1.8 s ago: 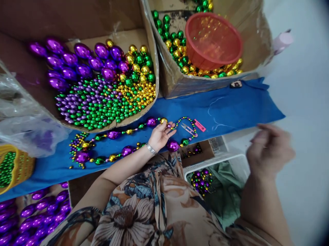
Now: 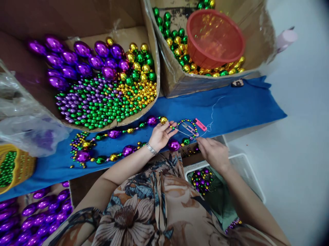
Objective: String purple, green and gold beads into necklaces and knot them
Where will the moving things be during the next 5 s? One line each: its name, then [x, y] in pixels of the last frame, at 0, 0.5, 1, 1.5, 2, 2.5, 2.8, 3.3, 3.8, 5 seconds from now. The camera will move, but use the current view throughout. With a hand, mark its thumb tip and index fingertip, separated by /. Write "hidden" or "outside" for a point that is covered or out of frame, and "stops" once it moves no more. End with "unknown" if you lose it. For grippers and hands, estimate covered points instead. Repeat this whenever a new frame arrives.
long needle with white thread: [184, 133] [184, 133] [185, 133] [183, 133] [182, 133] [181, 134] [182, 134] [180, 135] [178, 133] [176, 133]
left hand: [169, 122]/[169, 122] [169, 122]/[168, 122] [168, 123]/[168, 123] [168, 122]/[167, 123] [170, 123]/[167, 123] [167, 122]/[166, 124] [167, 123]/[167, 123] [167, 123]/[167, 123] [167, 123]/[166, 123] [161, 119]/[165, 121]
right hand: [199, 142]/[197, 141] [200, 142]/[198, 141] [198, 142]/[196, 140] [196, 142]/[193, 139] [193, 141]/[191, 139] [193, 141]/[191, 139] [192, 142]/[190, 140] [190, 144]/[188, 143] [188, 144]/[186, 142] [187, 145]/[181, 137]

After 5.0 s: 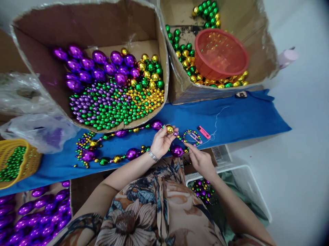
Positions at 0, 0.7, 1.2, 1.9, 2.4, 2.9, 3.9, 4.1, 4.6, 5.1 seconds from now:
long needle with white thread: [180, 139] [177, 139] [177, 136] [169, 124] [164, 116] [160, 117] [166, 112] [163, 113] [162, 117] [165, 111]
left hand: [167, 125]/[170, 127] [165, 126]/[171, 127] [166, 123]/[169, 126] [168, 127]/[168, 126] [170, 128]/[167, 129] [170, 127]/[166, 128] [176, 132]/[171, 128] [175, 131]/[169, 127] [174, 129]/[167, 127] [173, 128]/[168, 126]
right hand: [190, 151]/[185, 144] [184, 154]/[180, 145] [184, 146]/[183, 144] [172, 128]/[173, 126] [166, 119]/[167, 119] [161, 118]/[162, 119] [166, 118]/[166, 121] [163, 116]/[163, 120] [162, 111]/[163, 116] [166, 107]/[166, 113]

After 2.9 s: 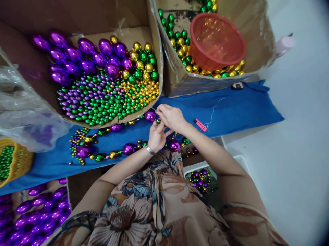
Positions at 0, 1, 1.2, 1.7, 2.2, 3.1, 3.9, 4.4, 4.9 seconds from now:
long needle with white thread: [154, 110] [160, 104] [158, 105] [156, 110] [159, 104] [161, 99] [162, 98] [176, 92] [175, 99]
left hand: [165, 120]/[161, 121] [172, 124]/[166, 121] [170, 123]/[164, 120] [169, 122]/[162, 120] [168, 120]/[163, 119] [166, 116]/[164, 119] [165, 117]/[163, 122] [167, 124]/[168, 126] [166, 118]/[166, 119]
right hand: [156, 111]/[157, 112] [161, 111]/[161, 114] [157, 109]/[158, 113] [156, 103]/[157, 109] [160, 99]/[161, 105] [160, 99]/[160, 105] [161, 95]/[160, 103] [177, 83]/[169, 87] [178, 102]/[172, 105]

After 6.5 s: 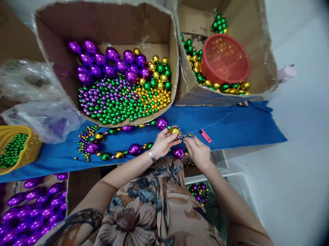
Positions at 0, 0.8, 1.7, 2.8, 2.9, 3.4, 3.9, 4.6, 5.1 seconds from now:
long needle with white thread: [181, 137] [180, 139] [179, 139] [168, 123] [167, 121] [172, 116] [184, 110] [179, 135] [177, 136]
left hand: [178, 133]/[176, 127] [176, 133]/[176, 130] [178, 136]/[177, 130] [166, 124]/[166, 126] [166, 124]/[166, 126] [169, 127]/[166, 126] [165, 126]/[164, 127] [162, 126]/[164, 127] [171, 135]/[168, 133]
right hand: [185, 142]/[184, 139] [185, 141]/[183, 141] [181, 139]/[181, 130] [172, 127]/[174, 128] [172, 127]/[174, 128] [172, 116]/[170, 113] [194, 121]/[187, 112] [189, 140]/[185, 137] [182, 139]/[179, 135]

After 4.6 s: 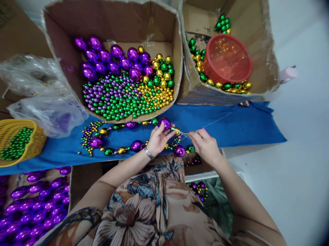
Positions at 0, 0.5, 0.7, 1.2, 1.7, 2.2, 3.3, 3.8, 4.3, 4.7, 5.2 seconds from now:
long needle with white thread: [181, 133] [178, 133] [177, 132] [177, 136] [178, 133] [176, 132] [169, 119] [166, 110] [175, 114] [181, 115] [179, 115]
left hand: [165, 123]/[167, 124] [174, 132]/[170, 130] [172, 130]/[168, 128] [171, 128]/[166, 127] [164, 124]/[166, 127] [156, 120]/[163, 121] [166, 125]/[163, 121] [169, 124]/[164, 122] [167, 121]/[163, 123] stops
right hand: [191, 138]/[187, 135] [184, 136]/[181, 132] [185, 137]/[182, 131] [184, 142]/[180, 137] [186, 135]/[184, 133] [184, 134]/[182, 133] [175, 122]/[172, 118] [168, 84]/[162, 84] [207, 97]/[197, 96] [191, 113]/[189, 115] [180, 135]/[179, 135]

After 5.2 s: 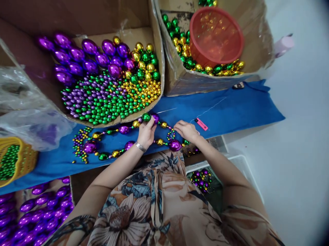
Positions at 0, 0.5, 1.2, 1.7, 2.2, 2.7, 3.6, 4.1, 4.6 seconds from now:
pink thread snips: [192, 130] [192, 130] [192, 130] [194, 128] [202, 127] [184, 124] [176, 124] stops
left hand: [155, 116]/[152, 120] [177, 131]/[178, 127] [173, 115]/[167, 113] [166, 120]/[166, 118] [168, 119]/[167, 113] [168, 119]/[170, 117] [170, 123]/[169, 118] stops
right hand: [174, 129]/[173, 129] [182, 120]/[181, 122] [184, 137]/[181, 136] [194, 132]/[194, 127] [208, 130]/[205, 127] [185, 127]/[183, 123] [178, 127]/[178, 121] stops

